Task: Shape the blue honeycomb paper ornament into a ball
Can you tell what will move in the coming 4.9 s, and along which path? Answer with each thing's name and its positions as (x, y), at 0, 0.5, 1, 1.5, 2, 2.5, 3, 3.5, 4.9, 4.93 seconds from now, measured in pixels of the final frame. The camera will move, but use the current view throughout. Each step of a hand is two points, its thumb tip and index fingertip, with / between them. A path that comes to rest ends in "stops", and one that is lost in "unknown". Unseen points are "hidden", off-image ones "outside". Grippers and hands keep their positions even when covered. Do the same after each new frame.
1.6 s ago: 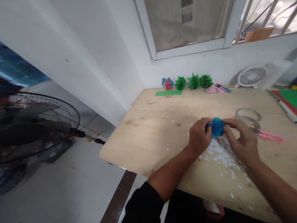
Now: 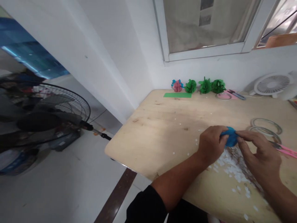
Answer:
blue honeycomb paper ornament: (230, 136) (232, 138) (232, 138) (232, 140) (232, 139) (234, 142) (233, 142) (232, 139) stops
left hand: (227, 136)/(229, 130) (227, 137)/(231, 133) (228, 137)/(232, 130) (228, 138)/(234, 132) (227, 137)/(231, 130) (230, 138)/(235, 133) (231, 138)/(235, 134) (228, 136)/(231, 130) (220, 134)/(223, 123) (220, 134)/(223, 123)
right hand: (238, 139)/(236, 135) (238, 139)/(236, 135) (239, 139)/(236, 135) (239, 139)/(236, 135) (239, 137)/(236, 131) (240, 139)/(236, 135) (239, 138)/(236, 136) (237, 138)/(234, 131) (227, 143)/(232, 127) (227, 143)/(232, 127)

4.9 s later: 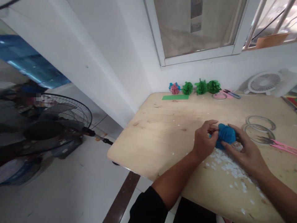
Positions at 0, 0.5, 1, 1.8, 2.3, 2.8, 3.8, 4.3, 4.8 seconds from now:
blue honeycomb paper ornament: (225, 136) (226, 136) (229, 134) (233, 132) (234, 131) (235, 131) (233, 133) (236, 134) (236, 135)
left hand: (216, 133)/(217, 122) (218, 132)/(217, 123) (217, 132)/(222, 130) (227, 138)/(227, 130) (228, 137)/(228, 130) (230, 139)/(232, 132) (222, 136)/(228, 131) (225, 139)/(232, 135) (226, 141)/(232, 138)
right hand: (222, 141)/(227, 125) (222, 142)/(227, 126) (226, 139)/(231, 123) (228, 136)/(236, 123) (229, 137)/(236, 123) (230, 136)/(238, 123) (228, 136)/(235, 123) (228, 138)/(241, 120) unknown

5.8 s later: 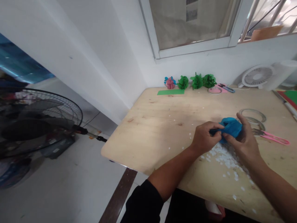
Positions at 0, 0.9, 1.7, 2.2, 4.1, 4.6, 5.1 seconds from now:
left hand: (219, 133)/(225, 129) (220, 134)/(228, 130) (221, 135)/(229, 131) (222, 135)/(231, 133) (223, 135)/(230, 135) (221, 134)/(229, 133) (221, 134)/(229, 133)

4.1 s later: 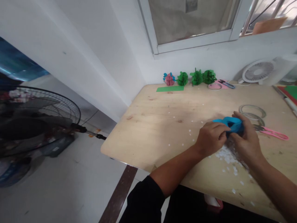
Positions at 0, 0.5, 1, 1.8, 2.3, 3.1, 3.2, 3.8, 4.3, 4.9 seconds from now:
left hand: (223, 132)/(230, 131) (221, 130)/(229, 129) (221, 131)/(229, 129) (222, 130)/(228, 128) (224, 130)/(230, 127) (226, 131)/(230, 128) (228, 132)/(231, 129) (232, 139)/(232, 126) (230, 137)/(229, 123) (233, 133)/(223, 121)

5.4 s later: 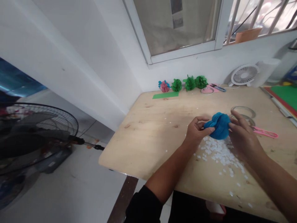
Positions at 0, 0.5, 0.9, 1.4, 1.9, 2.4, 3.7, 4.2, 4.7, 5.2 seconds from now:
blue honeycomb paper ornament: (219, 126) (214, 121) (215, 122) (217, 123) (215, 123) (213, 124) (213, 127) (213, 127) (216, 124) (216, 123)
left hand: (219, 129)/(208, 121) (215, 130)/(207, 121) (217, 130)/(208, 122) (219, 135)/(214, 126) (216, 130)/(212, 128) (213, 130)/(213, 130) (213, 130)/(214, 132) (212, 130)/(215, 132) (209, 126)/(212, 125) (209, 125)/(205, 118)
right hand: (227, 122)/(230, 111) (217, 125)/(218, 118) (218, 125)/(218, 118) (216, 129)/(220, 118) (217, 130)/(219, 118) (218, 131)/(218, 119) (220, 132)/(219, 118) (221, 132)/(218, 119) (221, 126)/(223, 115) (222, 124)/(224, 114)

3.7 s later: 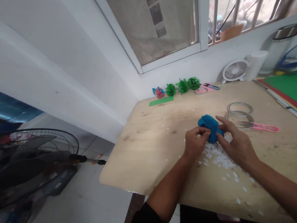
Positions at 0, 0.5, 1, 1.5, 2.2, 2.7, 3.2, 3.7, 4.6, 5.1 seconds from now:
blue honeycomb paper ornament: (210, 128) (210, 129) (212, 125) stops
left hand: (210, 132)/(212, 133) (209, 133)/(212, 133) (205, 129)/(208, 127) (205, 128)/(200, 120) (220, 135)/(200, 116) (215, 133)/(200, 116) (213, 133)/(200, 116) (210, 135)/(202, 116) (211, 132)/(205, 121) (210, 130)/(205, 121)
right hand: (218, 133)/(215, 118) (218, 133)/(213, 119) (217, 127)/(219, 114) (218, 125)/(220, 113) (217, 130)/(223, 113) (221, 124)/(220, 117) (218, 127)/(219, 117) (216, 130)/(218, 119) (213, 132)/(217, 119) (214, 131)/(217, 120)

